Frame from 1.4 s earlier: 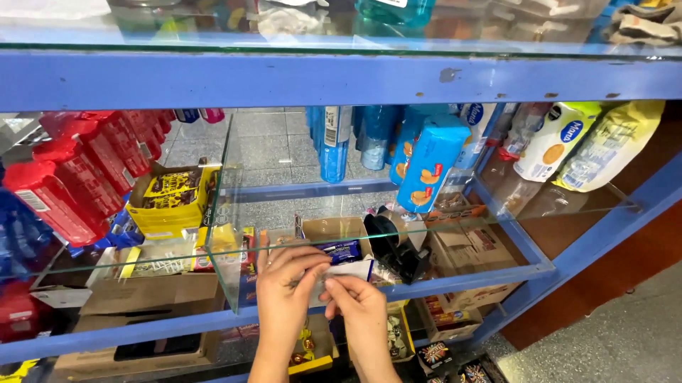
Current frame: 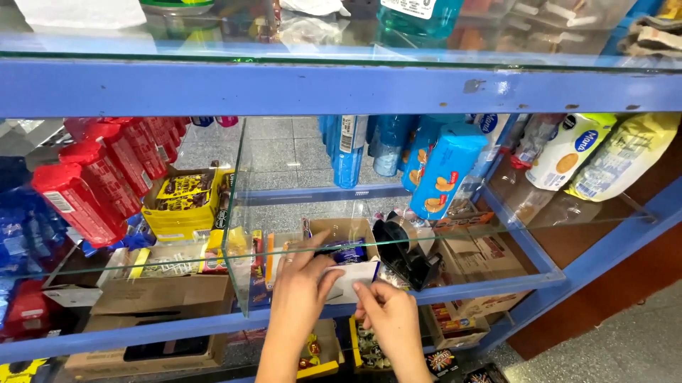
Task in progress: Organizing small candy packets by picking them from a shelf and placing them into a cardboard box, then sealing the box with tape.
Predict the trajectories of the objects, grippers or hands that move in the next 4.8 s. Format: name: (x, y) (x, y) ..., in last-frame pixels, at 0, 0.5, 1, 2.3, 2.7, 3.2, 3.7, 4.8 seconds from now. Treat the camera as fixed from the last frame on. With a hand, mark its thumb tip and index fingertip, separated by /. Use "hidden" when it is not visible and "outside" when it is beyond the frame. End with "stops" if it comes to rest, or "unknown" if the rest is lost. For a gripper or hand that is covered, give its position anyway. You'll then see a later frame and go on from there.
strip of clear tape: hidden hidden hidden hidden hidden (429, 284) (418, 297) (368, 286)
left hand: (341, 270)/(331, 272) (337, 277)/(332, 274) (388, 289)/(393, 275) (413, 288)/(407, 272) (412, 288)/(408, 274) (413, 290)/(407, 267) (418, 297)/(419, 290) (362, 279)/(360, 284)
right hand: (355, 285)/(358, 314) (401, 275)/(392, 287) (410, 269)/(421, 261) (420, 284)/(440, 310) (417, 283)/(429, 306) (435, 289)/(448, 309) (416, 308)/(415, 308) (373, 294)/(373, 284)

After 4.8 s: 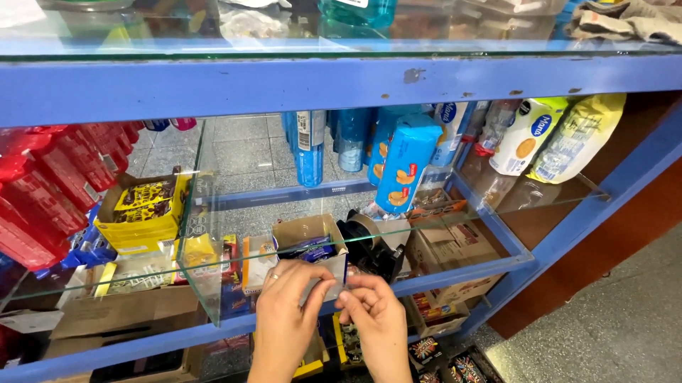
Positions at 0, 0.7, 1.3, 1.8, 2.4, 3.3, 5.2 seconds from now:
black tape dispenser: (372, 247) (372, 247) (372, 247) (372, 247) (372, 247) (372, 247) outside
strip of clear tape: (338, 285) (330, 266) (321, 267) hidden hidden hidden hidden
left hand: (329, 279)/(328, 283) (325, 261)/(327, 256) (316, 257)/(310, 251) (319, 262)/(308, 236) (324, 265)/(325, 263) (329, 276)/(318, 293) (333, 334)/(334, 313)
right hand: (344, 292)/(344, 282) (332, 274)/(328, 276) (323, 270)/(332, 303) (326, 269)/(330, 253) (333, 253)/(348, 225) (340, 269)/(342, 246) outside

